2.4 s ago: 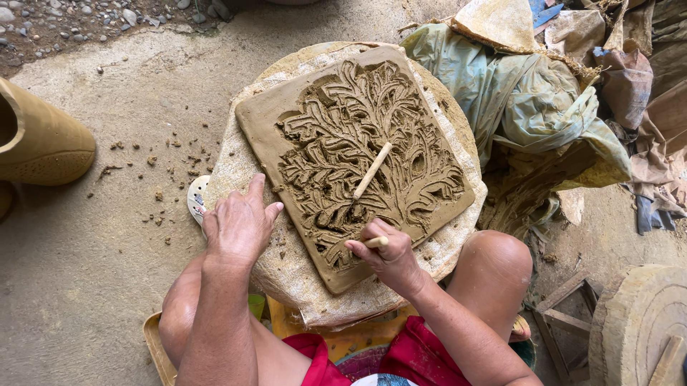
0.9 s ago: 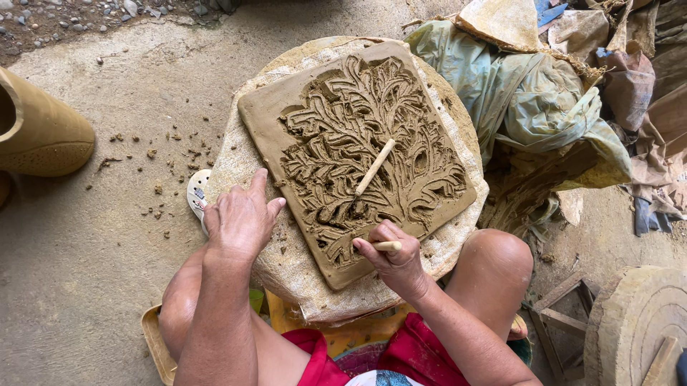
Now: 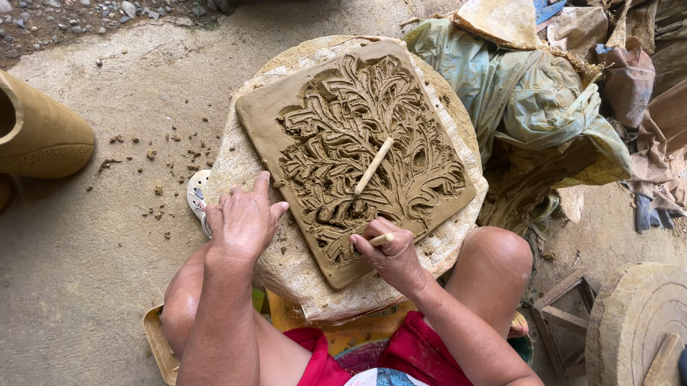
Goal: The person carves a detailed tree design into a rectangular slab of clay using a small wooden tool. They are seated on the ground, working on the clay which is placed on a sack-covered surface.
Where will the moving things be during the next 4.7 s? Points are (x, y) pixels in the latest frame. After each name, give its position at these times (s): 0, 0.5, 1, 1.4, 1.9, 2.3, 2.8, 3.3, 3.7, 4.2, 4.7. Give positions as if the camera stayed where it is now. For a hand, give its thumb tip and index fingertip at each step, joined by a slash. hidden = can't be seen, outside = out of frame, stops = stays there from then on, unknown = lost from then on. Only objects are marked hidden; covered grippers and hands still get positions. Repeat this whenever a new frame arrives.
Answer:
wooden carving tool: (378, 241) (383, 252) (400, 238) (415, 238) (438, 229) (378, 264) (408, 247) (389, 245) (415, 236) (398, 242) (390, 238)
left hand: (287, 206)/(264, 178) (285, 208)/(264, 180) (280, 204)/(256, 175) (383, 234)/(380, 213) (321, 193)/(330, 187) (277, 181)/(263, 154) (354, 219)/(351, 214) (344, 206)/(341, 196) (374, 236)/(366, 216) (265, 179)/(237, 139) (284, 186)/(265, 153)
right hand: (353, 237)/(368, 244) (358, 245)/(371, 250) (379, 229)/(382, 241) (401, 243)/(398, 227) (419, 226)/(416, 229) (359, 258)/(369, 259) (384, 244)/(390, 252) (363, 244)/(376, 246) (403, 239)/(399, 232) (375, 239)/(382, 247) (373, 236)/(377, 245)

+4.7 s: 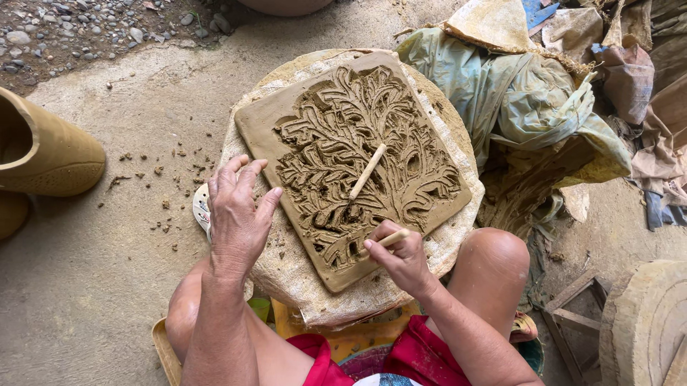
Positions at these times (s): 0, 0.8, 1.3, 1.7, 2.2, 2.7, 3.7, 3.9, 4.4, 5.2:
wooden carving tool: (386, 241) (383, 248) (378, 244) (369, 248) (375, 259) (398, 243) (488, 216) (487, 222) (477, 226) (447, 223)
left hand: (280, 194)/(262, 164) (307, 195)/(302, 171) (305, 194)/(300, 172) (306, 194)/(300, 171) (304, 194)/(297, 171) (323, 202)/(321, 186) (358, 272)/(349, 258) (355, 267)/(343, 254) (322, 219)/(304, 226) (368, 216)/(360, 216)
right hand: (369, 240)/(374, 249) (363, 243)/(371, 250) (352, 239)/(368, 248) (346, 242)/(361, 246) (354, 249)/(364, 253) (381, 230)/(384, 242) (489, 213)/(489, 212) (485, 214)/(487, 215) (462, 226)/(473, 220) (446, 227)/(451, 222)

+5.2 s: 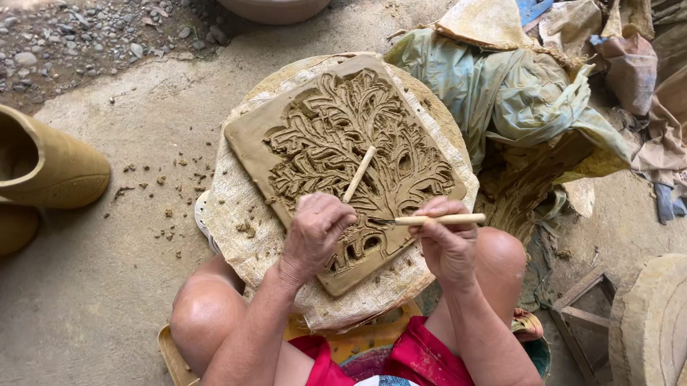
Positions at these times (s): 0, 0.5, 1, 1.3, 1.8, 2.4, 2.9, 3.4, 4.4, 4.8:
wooden carving tool: (429, 220) (381, 274) (384, 280) (384, 278) (397, 255) (398, 251) (382, 283) (382, 277) (376, 276) (375, 274)
left hand: (354, 215)/(347, 216) (251, 215)/(246, 210) (248, 208)/(239, 197) (256, 200)/(240, 198) (255, 194)/(232, 180) (352, 247)/(351, 230) (270, 206)/(241, 176) (275, 209)/(248, 177) (281, 208)/(254, 172) (280, 208)/(252, 172)
right hand: (429, 224)/(433, 218) (363, 270)/(366, 269) (364, 273)/(368, 275) (367, 270)/(371, 269) (385, 257)/(385, 255) (388, 257)/(385, 246) (363, 273)/(372, 276) (362, 266)/(371, 268) (358, 264)/(365, 271) (357, 263)/(365, 271)

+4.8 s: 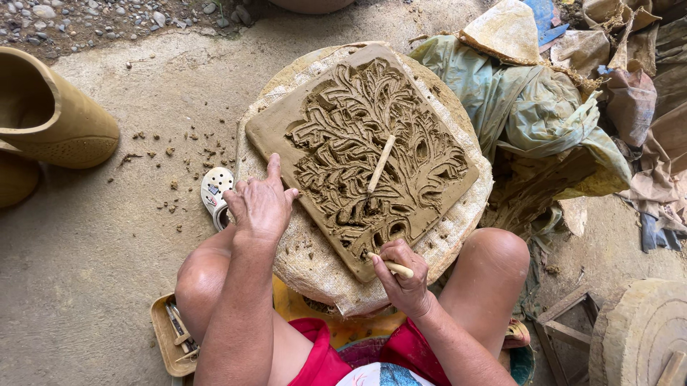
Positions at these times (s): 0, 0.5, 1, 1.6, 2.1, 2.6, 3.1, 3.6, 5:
wooden carving tool: (391, 266) (393, 265) (420, 244) (433, 261) (398, 245) (396, 243) (388, 246) (382, 249) (435, 248)
left hand: (297, 194)/(273, 155) (299, 196)/(272, 156) (351, 197)/(339, 182) (368, 215)/(369, 215) (270, 198)/(254, 193) (275, 195)/(258, 193) (278, 191)/(263, 196) (276, 190)/(263, 191) (371, 245)/(363, 251)
right hand: (373, 253)/(380, 262) (378, 253)/(383, 260) (410, 243)/(411, 239) (421, 263)/(428, 254) (381, 240)/(386, 249) (377, 237)/(383, 247) (367, 239)/(378, 252) (363, 245)/(374, 256) (450, 250)/(443, 245)

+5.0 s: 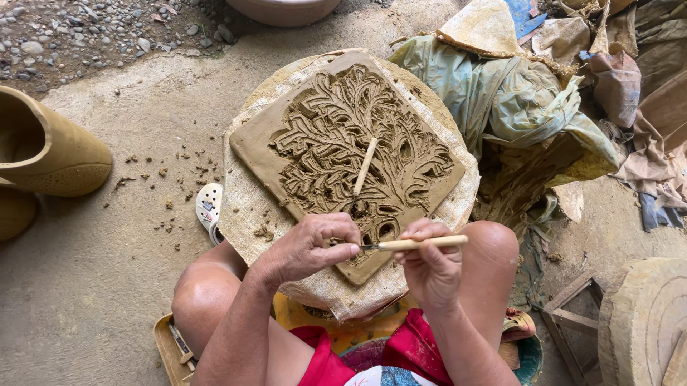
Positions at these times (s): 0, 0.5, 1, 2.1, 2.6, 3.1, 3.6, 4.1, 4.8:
wooden carving tool: (416, 243) (383, 271) (373, 263) (379, 267) (384, 263) (379, 258) (371, 264) (383, 263) (387, 259)
left hand: (355, 245)/(348, 252) (267, 186)/(251, 162) (276, 185)/(260, 161) (274, 185)/(235, 161) (276, 184)/(238, 159) (278, 185)/(239, 160) (279, 188)/(241, 159) (280, 188)/(245, 163) (283, 189)/(247, 162)
right hand: (431, 244)/(425, 240) (367, 264)/(371, 263) (359, 255)/(364, 257) (363, 259)/(369, 263) (368, 255)/(375, 258) (360, 249)/(368, 255) (356, 253)/(364, 259) (368, 253)/(374, 262) (370, 250)/(374, 260)

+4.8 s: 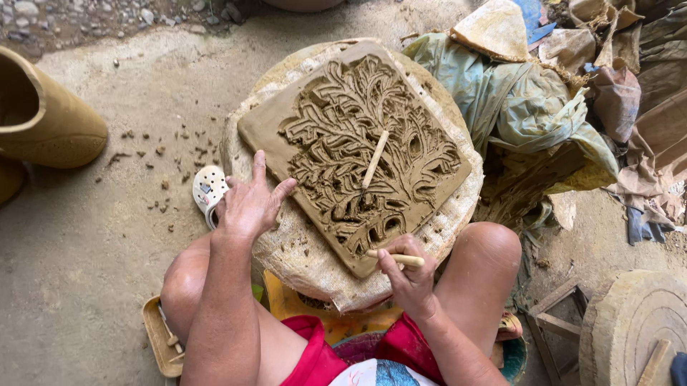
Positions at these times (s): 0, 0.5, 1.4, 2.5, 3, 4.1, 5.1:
wooden carving tool: (395, 257) (385, 261) (395, 259) (371, 277) (434, 197) (396, 166) (396, 166)
wooden carving tool with dark tip: (375, 162) (375, 162) (375, 162) (375, 162) (375, 162) (404, 197) (391, 271)
right hand: (378, 248)/(382, 258) (367, 256)/(374, 260) (376, 257)/(383, 261) (364, 276)/(363, 273) (421, 191)/(429, 181) (403, 200)/(398, 186) (374, 265)/(381, 265)

